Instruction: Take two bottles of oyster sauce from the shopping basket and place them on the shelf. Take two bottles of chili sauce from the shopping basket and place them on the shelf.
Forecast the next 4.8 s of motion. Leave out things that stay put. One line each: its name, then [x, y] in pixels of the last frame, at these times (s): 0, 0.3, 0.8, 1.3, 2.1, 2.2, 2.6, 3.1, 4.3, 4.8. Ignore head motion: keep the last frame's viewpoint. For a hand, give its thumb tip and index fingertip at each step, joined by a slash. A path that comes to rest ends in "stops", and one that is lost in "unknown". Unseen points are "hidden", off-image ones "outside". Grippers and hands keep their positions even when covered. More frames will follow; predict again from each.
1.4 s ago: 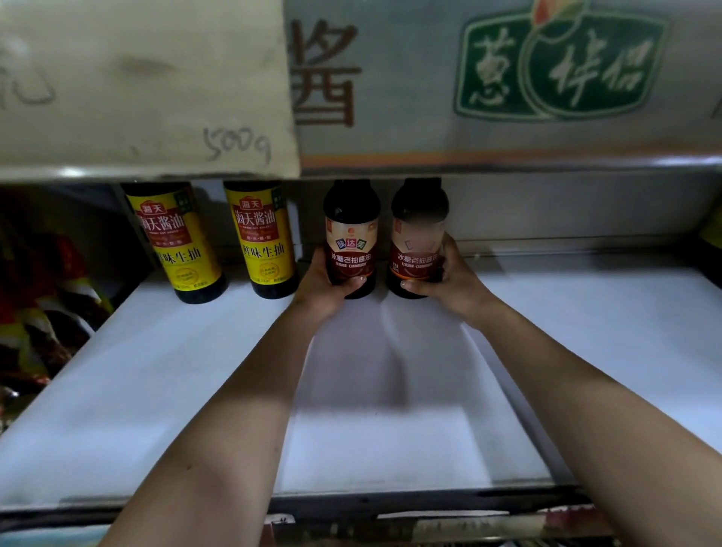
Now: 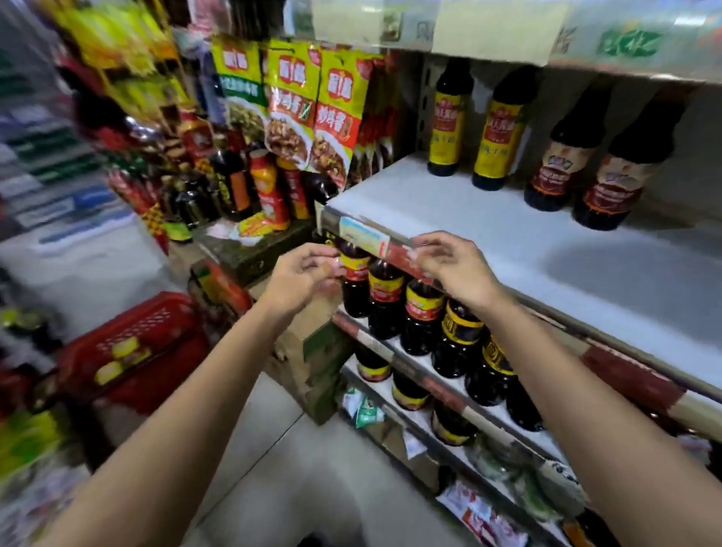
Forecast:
chili sauce jar with red label and black lid: hidden hidden hidden hidden hidden hidden hidden [108, 335] [153, 374] [139, 355]
chili sauce jar with red label and black lid: hidden hidden hidden hidden hidden hidden hidden [122, 329] [173, 366] [161, 345]
left hand: [335, 264]/[338, 257] [215, 315]/[218, 312] [41, 380]/[37, 376] [5, 354]/[7, 351] [1, 304]/[1, 300] outside [21, 301]/[23, 299] [107, 338]/[106, 340] [156, 367]/[153, 375] [141, 350]/[136, 354]
right hand: [409, 257]/[408, 246] [284, 293]/[283, 284] [133, 341]/[139, 333] [99, 312]/[103, 310] [65, 272]/[68, 272] [64, 272]/[66, 272] [78, 277]/[80, 276] [138, 321]/[140, 320] [167, 358]/[171, 362] [153, 337]/[161, 340]

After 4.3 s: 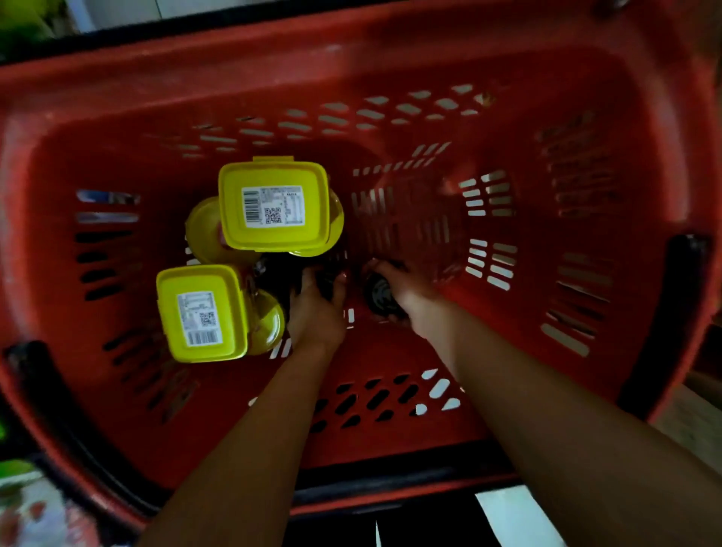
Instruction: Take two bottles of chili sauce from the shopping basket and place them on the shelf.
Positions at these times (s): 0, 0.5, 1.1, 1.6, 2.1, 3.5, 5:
chili sauce jar with red label and black lid: [325, 283] [326, 315] hidden hidden hidden hidden hidden
chili sauce jar with red label and black lid: [381, 291] [419, 335] outside hidden hidden hidden hidden
left hand: [339, 273]/[319, 266] [341, 306]/[313, 284] unknown
right hand: [375, 257]/[377, 262] [413, 296]/[423, 287] unknown

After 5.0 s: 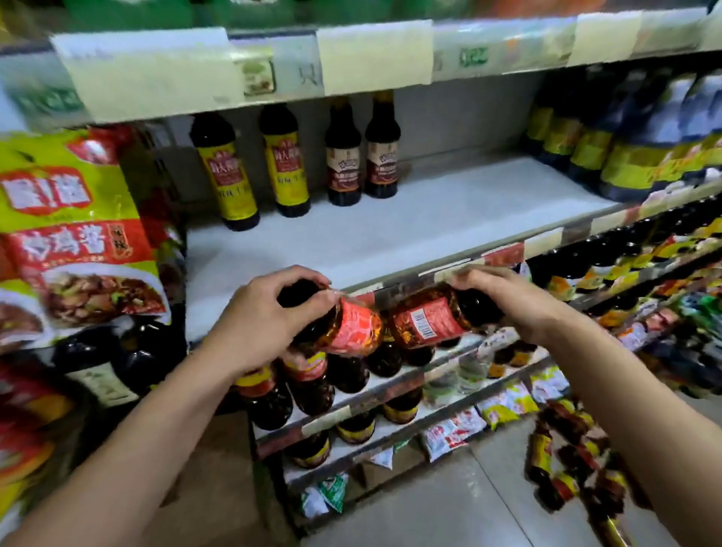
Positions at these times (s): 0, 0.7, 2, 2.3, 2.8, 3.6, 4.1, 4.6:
chili sauce jar with red label and black lid: [335, 323] [284, 233] [280, 230] [279, 237] [272, 239] stops
chili sauce jar with red label and black lid: [442, 315] [370, 214] [339, 216] [340, 223] stops
left hand: [337, 290]/[337, 287] [284, 214]/[267, 206] [281, 251]/[255, 206] [284, 285]/[261, 235] [295, 280]/[264, 247] [287, 284]/[256, 245] [296, 284]/[261, 246] [289, 287]/[261, 248]
right hand: [445, 280]/[442, 292] [343, 201]/[356, 202] [337, 214]/[324, 184] [349, 259]/[341, 216] [332, 260]/[337, 222] [339, 262]/[339, 219] [331, 263]/[337, 216] [329, 264]/[340, 218]

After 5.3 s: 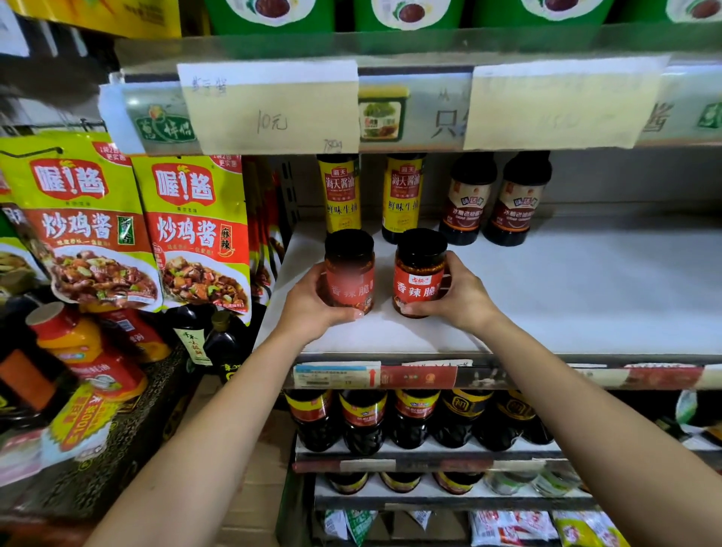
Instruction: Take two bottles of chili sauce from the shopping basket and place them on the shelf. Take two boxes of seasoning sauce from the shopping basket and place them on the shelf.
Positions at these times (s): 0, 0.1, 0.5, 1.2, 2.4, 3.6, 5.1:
chili sauce jar with red label and black lid: [350, 273] [346, 268] [339, 247] [341, 242] [338, 249] stops
chili sauce jar with red label and black lid: [420, 273] [414, 268] [401, 248] [401, 242] [379, 262] stops
left hand: [365, 315]/[338, 266] [363, 310]/[335, 262] [357, 283]/[331, 240] [358, 277]/[335, 237] outside outside outside
right hand: [401, 308]/[424, 257] [398, 301]/[420, 251] [385, 280]/[408, 242] [383, 272]/[404, 238] [128, 503]/[126, 473] outside outside

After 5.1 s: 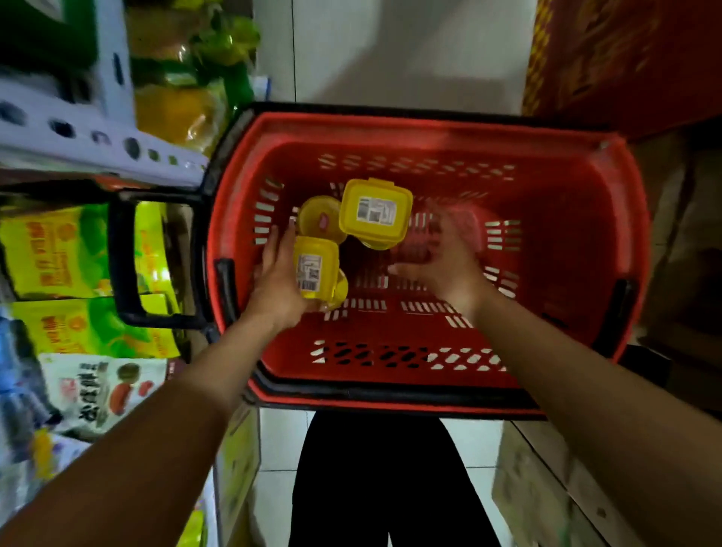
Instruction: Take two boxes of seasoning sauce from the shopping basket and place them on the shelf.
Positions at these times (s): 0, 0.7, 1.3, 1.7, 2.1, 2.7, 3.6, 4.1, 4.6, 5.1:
orange sauce tub with yellow lid: [314, 270] [328, 270] [346, 329] hidden hidden hidden hidden hidden hidden hidden
orange sauce tub with yellow lid: [376, 211] [397, 224] [578, 263] hidden hidden hidden hidden hidden hidden hidden
left hand: [329, 305]/[289, 222] [349, 302]/[316, 229] [421, 431]/[311, 205] unknown
right hand: [387, 273]/[423, 207] [376, 267]/[405, 196] [506, 355]/[603, 200] unknown

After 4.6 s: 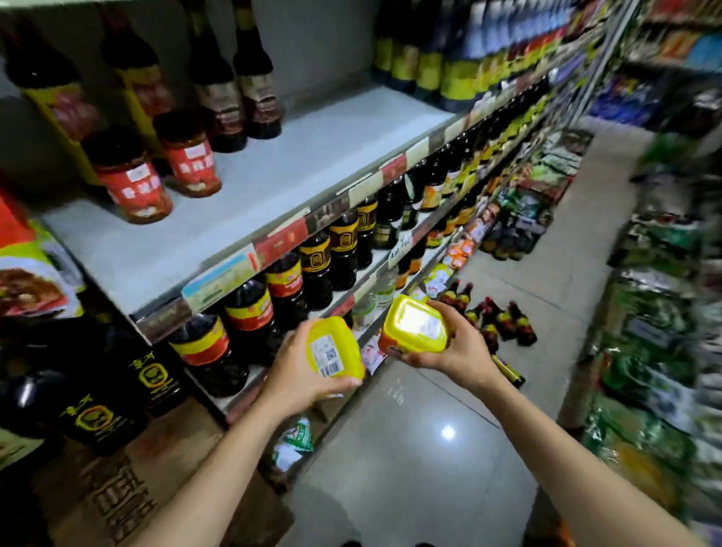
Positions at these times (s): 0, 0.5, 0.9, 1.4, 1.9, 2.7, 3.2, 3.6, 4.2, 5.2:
orange sauce tub with yellow lid: [334, 351] [370, 279] [397, 225] [331, 144] [287, 142] [290, 144] [291, 141] [280, 148] [266, 145] [258, 140]
orange sauce tub with yellow lid: [414, 328] [437, 258] [441, 196] [386, 135] [332, 124] [322, 128] [321, 131] [321, 134] [310, 129] [299, 126]
left hand: [360, 387]/[331, 322] [397, 300]/[363, 256] [427, 243]/[383, 205] [364, 164]/[314, 121] [310, 153]/[279, 122] [315, 142]/[257, 116] [314, 157]/[269, 127] [291, 164]/[250, 136] [280, 160]/[239, 131] [270, 157]/[232, 131]
right hand: [404, 363]/[421, 306] [432, 283]/[438, 242] [447, 219]/[435, 178] [394, 155]/[375, 112] [342, 139]/[322, 104] [335, 141]/[309, 99] [331, 153]/[318, 103] [335, 153]/[316, 109] [322, 147]/[307, 104] [313, 144]/[297, 101]

